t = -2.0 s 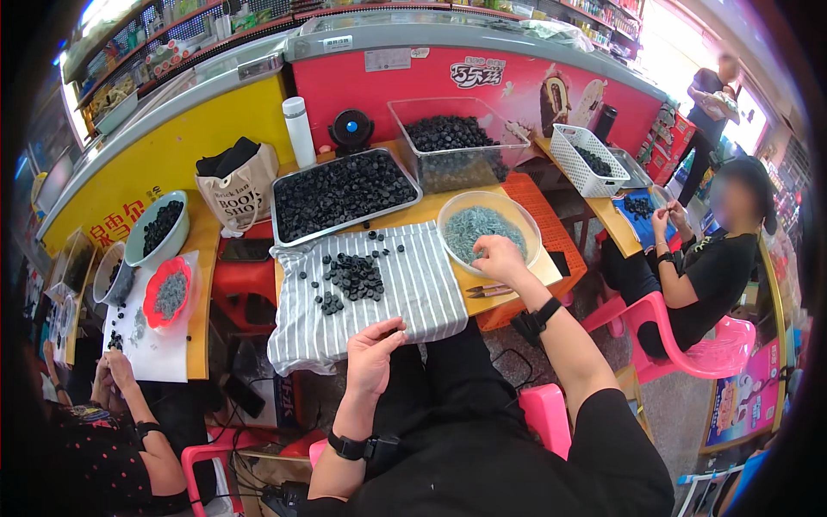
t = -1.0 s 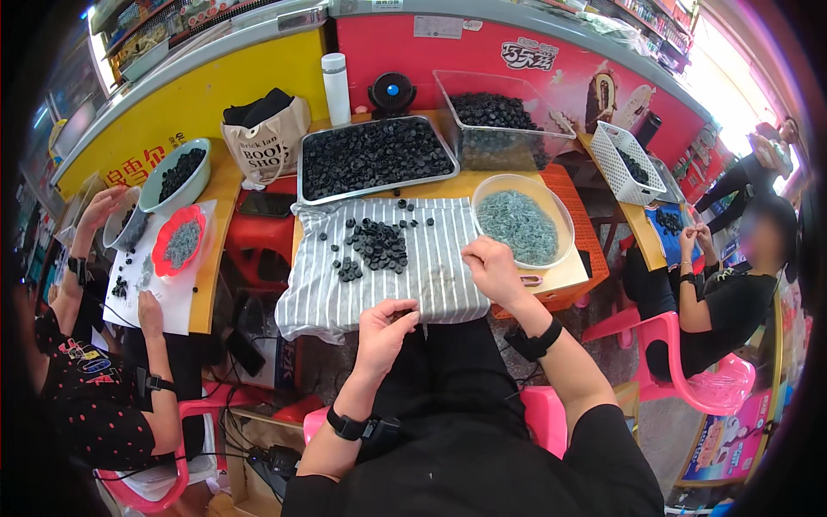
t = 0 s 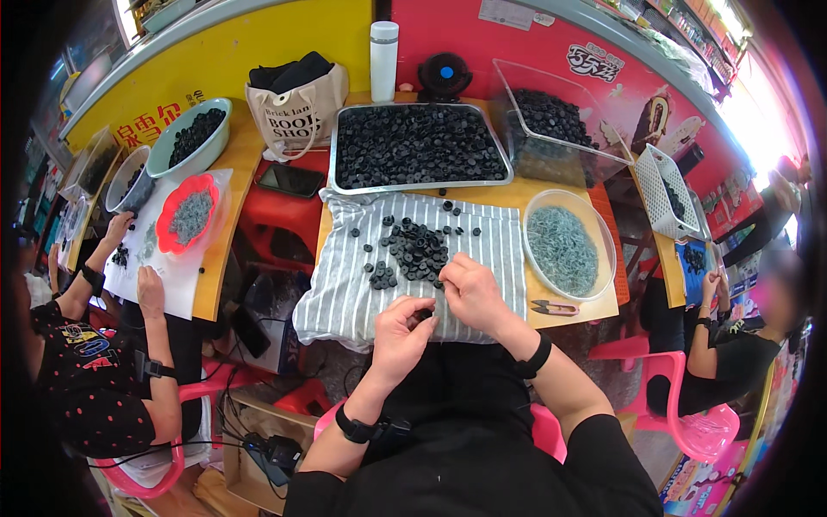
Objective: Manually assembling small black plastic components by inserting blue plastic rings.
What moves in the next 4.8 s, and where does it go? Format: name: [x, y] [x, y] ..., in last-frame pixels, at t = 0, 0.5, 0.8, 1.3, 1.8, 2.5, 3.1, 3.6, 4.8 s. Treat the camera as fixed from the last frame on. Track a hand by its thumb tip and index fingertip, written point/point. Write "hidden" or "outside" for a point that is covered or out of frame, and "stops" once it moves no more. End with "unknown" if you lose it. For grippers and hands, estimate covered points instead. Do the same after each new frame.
black plastic cap: [424, 314] [415, 313] [419, 315] [439, 307] [469, 315] [469, 322] [432, 307] hidden [463, 333]
small black plastic insert: [438, 284] [437, 285] [452, 297] [476, 316] [474, 317] [475, 325] [479, 318] [481, 320] [470, 337]
left hand: [433, 320]/[435, 305] [427, 320]/[426, 305] [431, 320]/[430, 304] [441, 311]/[444, 295] [465, 320]/[470, 308] [465, 320]/[472, 313] [424, 310]/[424, 299] [435, 332]/[447, 318] [447, 336]/[456, 321]
right hand: [447, 285]/[444, 282] [442, 297]/[441, 291] [464, 301]/[457, 293] [477, 328]/[477, 308] [475, 321]/[476, 312] [473, 327]/[477, 317] [476, 327]/[480, 318] [480, 329]/[483, 318] [462, 343]/[475, 334]

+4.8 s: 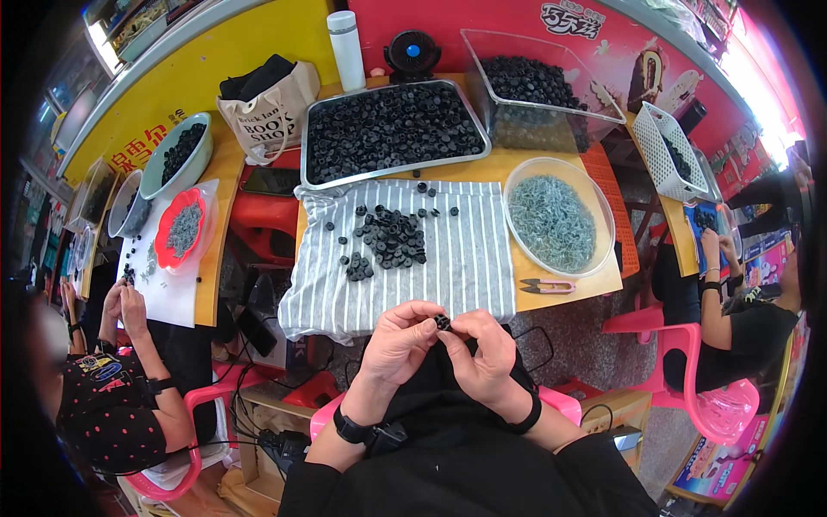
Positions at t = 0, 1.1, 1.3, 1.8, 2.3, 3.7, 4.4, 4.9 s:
left hand: [425, 325]/[435, 308] [429, 329]/[434, 323] [427, 332]/[434, 326] [431, 338]/[435, 332] [431, 337]/[435, 332] [391, 310]/[397, 297] [405, 315]/[410, 302] [409, 315]/[411, 301]
right hand: [441, 332]/[451, 322] [446, 339]/[446, 333] [445, 340]/[446, 337] [439, 345]/[451, 341] [437, 343]/[443, 325] [459, 234]/[457, 218] [431, 294]/[425, 284] [468, 275]/[470, 269]

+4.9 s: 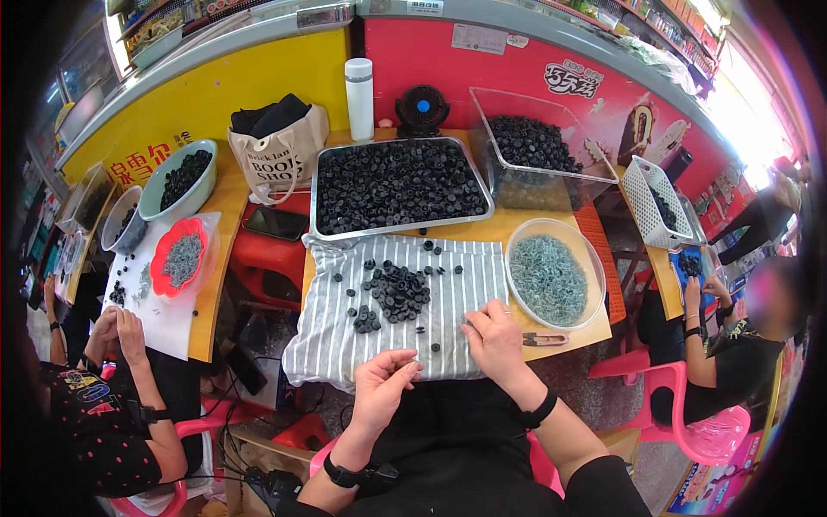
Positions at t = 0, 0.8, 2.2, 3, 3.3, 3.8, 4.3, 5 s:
black plastic cap: hidden hidden hidden hidden [403, 341] [431, 358] [452, 368] [449, 370]
small black plastic insert: [435, 346] [436, 348] [474, 343] [473, 344] [472, 345] [467, 357] [463, 372] hidden
left hand: [412, 365]/[415, 352] [416, 367]/[416, 353] [393, 341]/[393, 326] [397, 357]/[411, 338] [397, 350]/[404, 331] [419, 365]/[427, 344] [435, 374]/[446, 356] [435, 376]/[446, 358]
right hand: [468, 328]/[470, 323] [443, 345]/[443, 344] [480, 351]/[483, 338] [474, 350]/[473, 344] [476, 349]/[475, 341] [470, 363]/[472, 357] [460, 376]/[465, 368] [454, 376]/[462, 369]

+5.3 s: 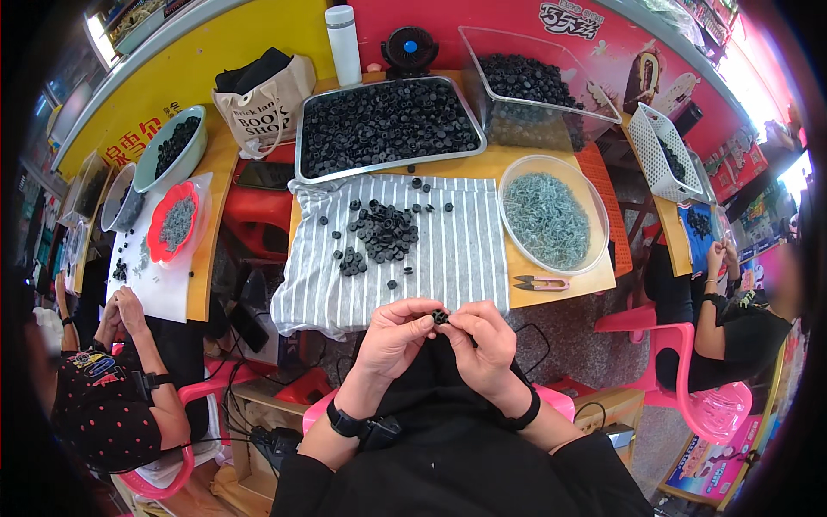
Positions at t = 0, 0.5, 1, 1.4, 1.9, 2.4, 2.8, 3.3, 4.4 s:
small black plastic insert: [408, 270] [408, 270] [408, 270] [408, 270] [408, 270] [408, 270] [408, 270] [408, 270] [432, 278]
left hand: [424, 321]/[435, 303] [427, 326]/[435, 310] [427, 327]/[435, 314] [429, 332]/[437, 318] [430, 330]/[441, 319] [425, 330]/[438, 320] [423, 320]/[431, 296] [371, 271]/[375, 265] [376, 266]/[379, 261]
right hand: [443, 325]/[452, 319] [441, 330]/[449, 325] [440, 333]/[447, 328] [437, 337]/[448, 333] [432, 336]/[451, 324] [433, 336]/[446, 324] [434, 328]/[442, 312] [533, 109]/[536, 94] [438, 272]/[438, 267]

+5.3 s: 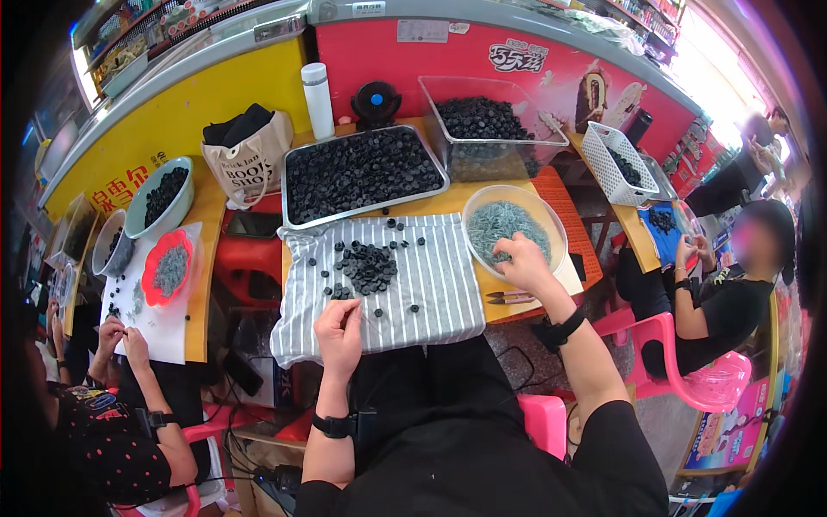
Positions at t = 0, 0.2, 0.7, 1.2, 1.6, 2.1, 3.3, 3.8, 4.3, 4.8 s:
pinch of blue plastic rings: hidden hidden [497, 256] [513, 252] [438, 267] [435, 279] stops
left hand: [357, 308]/[358, 304] [358, 308]/[360, 304] [360, 310]/[361, 306] [360, 311]/[361, 307] [362, 311]/[363, 306] [362, 312]/[362, 306] [379, 329]/[374, 315] [383, 331]/[379, 316] [377, 331]/[373, 316] [362, 324]/[359, 312]
right hand: [498, 266]/[495, 253] [504, 258]/[499, 248] [502, 262]/[498, 255] [515, 248]/[513, 242] [453, 260]/[451, 255] [457, 291]/[452, 283] [449, 310]/[450, 312] [427, 311]/[423, 307] [428, 310]/[426, 305] [419, 322]/[415, 315]

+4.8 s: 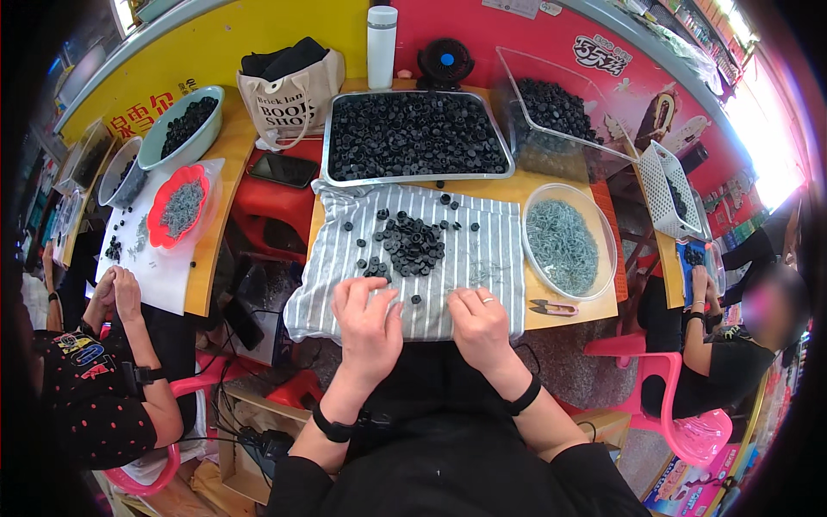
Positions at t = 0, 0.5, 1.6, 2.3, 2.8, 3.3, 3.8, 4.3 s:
small black plastic insert: hidden hidden [469, 316] [462, 329] [458, 328] stops
black plastic cap: hidden hidden [404, 248] [438, 314] [446, 321] stops
left hand: [395, 308]/[394, 294] [428, 245]/[427, 231] [402, 256]/[406, 237] [429, 314]/[444, 301] [428, 317]/[442, 313] [425, 314]/[437, 319] [431, 319]/[437, 320] [423, 314]/[434, 320]
right hand: [455, 315]/[452, 307] [470, 326]/[463, 315] [467, 321]/[468, 311] [460, 334]/[466, 327] [451, 334]/[460, 333] stops

